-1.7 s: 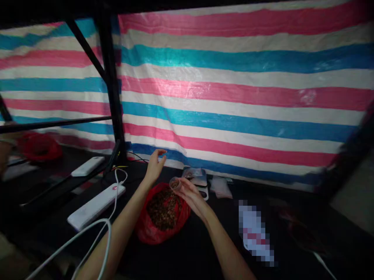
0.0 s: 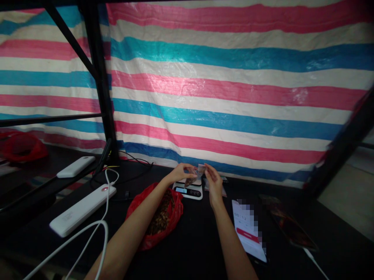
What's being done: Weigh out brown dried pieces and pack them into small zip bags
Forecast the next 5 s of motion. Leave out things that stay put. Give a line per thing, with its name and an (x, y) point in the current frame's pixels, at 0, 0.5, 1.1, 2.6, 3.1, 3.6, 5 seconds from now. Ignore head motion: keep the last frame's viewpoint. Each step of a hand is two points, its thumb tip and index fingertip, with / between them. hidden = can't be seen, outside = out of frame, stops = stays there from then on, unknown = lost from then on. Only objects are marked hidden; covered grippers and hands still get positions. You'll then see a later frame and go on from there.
small clear plastic cup: (202, 169) (201, 170) (211, 167) (208, 169) (208, 168) (209, 169) (204, 167)
left hand: (197, 177)/(198, 171) (197, 178)/(197, 173) (197, 177)/(196, 167) (186, 245)/outside (170, 159)/(166, 167) (179, 166)/(186, 162) (198, 176)/(203, 168)
right hand: (206, 171)/(206, 165) (205, 172)/(206, 166) (213, 171)/(214, 170) (210, 173)/(211, 169) (209, 173)/(211, 169) (211, 173)/(212, 169) (207, 171)/(209, 166)

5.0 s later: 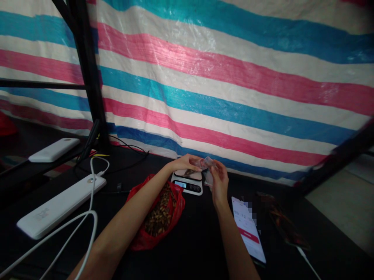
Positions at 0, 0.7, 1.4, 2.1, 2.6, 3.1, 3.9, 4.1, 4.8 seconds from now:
small clear plastic cup: (209, 163) (206, 165) (218, 163) (212, 164) (212, 165) (218, 173) (232, 185) (235, 188) (235, 188)
left hand: (201, 171)/(207, 163) (201, 173)/(207, 165) (206, 161)/(208, 152) unknown
right hand: (213, 167)/(215, 161) (212, 167)/(211, 161) (220, 167)/(222, 166) (214, 168)/(217, 167) (214, 167)/(219, 158) (210, 173)/(215, 169) (232, 177)/(238, 172) (213, 171)/(211, 169) (194, 174)/(192, 172)

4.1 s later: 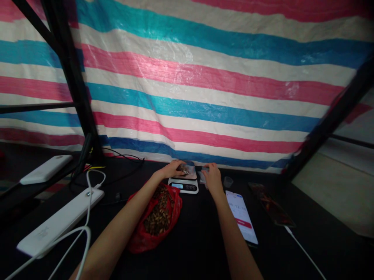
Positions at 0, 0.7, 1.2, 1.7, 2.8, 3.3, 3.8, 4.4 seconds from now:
left hand: (184, 175)/(187, 165) (183, 176)/(187, 168) (183, 162)/(186, 158) (183, 160)/(186, 155) (146, 187)/(145, 188) (142, 174)/(140, 181) (144, 176)/(144, 182) (145, 171)/(147, 172)
right hand: (205, 170)/(204, 168) (189, 175)/(187, 173) (191, 174)/(187, 176) (196, 173)/(193, 173) (163, 194)/(160, 199) (160, 193)/(155, 197) (188, 170)/(187, 171) (190, 174)/(190, 175)

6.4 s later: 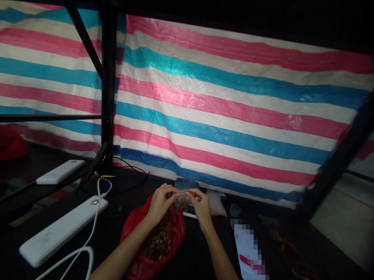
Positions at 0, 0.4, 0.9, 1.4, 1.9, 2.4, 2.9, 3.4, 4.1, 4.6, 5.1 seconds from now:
small clear zip bag: (182, 201) (181, 202) (182, 203) (180, 201) (181, 195) (148, 180) (151, 181) stops
small clear zip bag: hidden hidden hidden hidden hidden (209, 198) (209, 200) (175, 187) (172, 188) (173, 189) (176, 190)
left hand: (180, 193)/(181, 195) (178, 192)/(178, 194) (181, 196)/(181, 198) (177, 193)/(178, 194) (181, 198)/(180, 185) (152, 181)/(145, 177) (154, 180)/(155, 176) (183, 199)/(183, 198) (178, 199)/(178, 200) (178, 199)/(177, 203) (173, 194)/(170, 197)
right hand: (187, 192)/(185, 193) (186, 193)/(184, 194) (183, 195)/(183, 198) (185, 193)/(184, 195) (190, 190)/(186, 192) (212, 200)/(210, 195) (214, 201)/(214, 200) (182, 192)/(177, 190) (179, 196)/(176, 193) (180, 197)/(177, 198) (183, 195)/(181, 199)

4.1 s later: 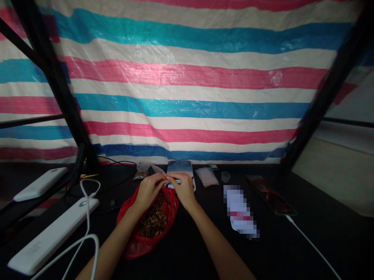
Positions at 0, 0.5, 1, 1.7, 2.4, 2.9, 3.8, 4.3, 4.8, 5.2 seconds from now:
small clear plastic cup: (226, 177) (226, 177) (226, 177) (226, 177) (226, 177) (226, 177) (224, 176) (223, 176) (161, 192) (158, 213)
small clear zip bag: (160, 172) (162, 173) (165, 173) (163, 172) (169, 179) (170, 182) (184, 165) (178, 171) stops
left hand: (168, 180)/(168, 181) (167, 181)/(168, 184) (162, 177)/(160, 180) (164, 186)/(173, 180) (171, 186)/(172, 171) (171, 188)/(172, 171) (186, 172)/(184, 156) (145, 207)/(145, 186) (121, 207)/(126, 201) (123, 216)/(125, 209)
right hand: (167, 178)/(164, 175) (168, 178)/(166, 180) (172, 176)/(171, 180) (174, 176)/(173, 179) (177, 171)/(176, 173) (169, 177)/(169, 177) (223, 171)/(221, 165) (225, 177)/(227, 176) (167, 195)/(160, 187) (158, 219)/(146, 212)

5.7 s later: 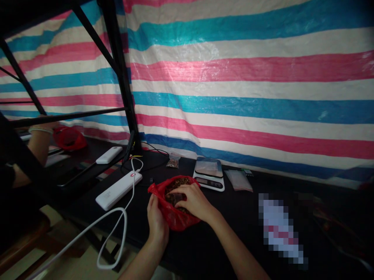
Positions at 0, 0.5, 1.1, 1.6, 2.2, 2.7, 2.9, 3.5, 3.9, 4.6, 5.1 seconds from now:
small clear plastic cup: (178, 200) (178, 185) (225, 160) (228, 160) (221, 160) (219, 160) (224, 158) (232, 161) (240, 164) (264, 179) (274, 190)
small clear zip bag: (207, 166) (207, 166) (207, 166) (214, 165) (212, 164) (211, 164) (212, 164) (215, 164) (212, 164) (212, 164) (222, 168)
left hand: (160, 193)/(161, 188) (151, 193)/(151, 188) (204, 156)/(204, 148) (217, 171)/(215, 162) (218, 173)/(216, 161) (216, 169)/(216, 161) (216, 169)/(216, 160) (216, 170)/(214, 160) (223, 191)/(228, 176) (229, 195)/(228, 197) (220, 166)/(218, 166)
right hand: (176, 205)/(170, 193) (177, 193)/(175, 179) (227, 161)/(223, 154) (231, 161)/(229, 156) (223, 163)/(225, 156) (219, 164)/(219, 155) (222, 163)/(224, 155) (231, 161)/(237, 157) (238, 163)/(239, 158) (261, 180)/(263, 175) (222, 165)/(220, 164)

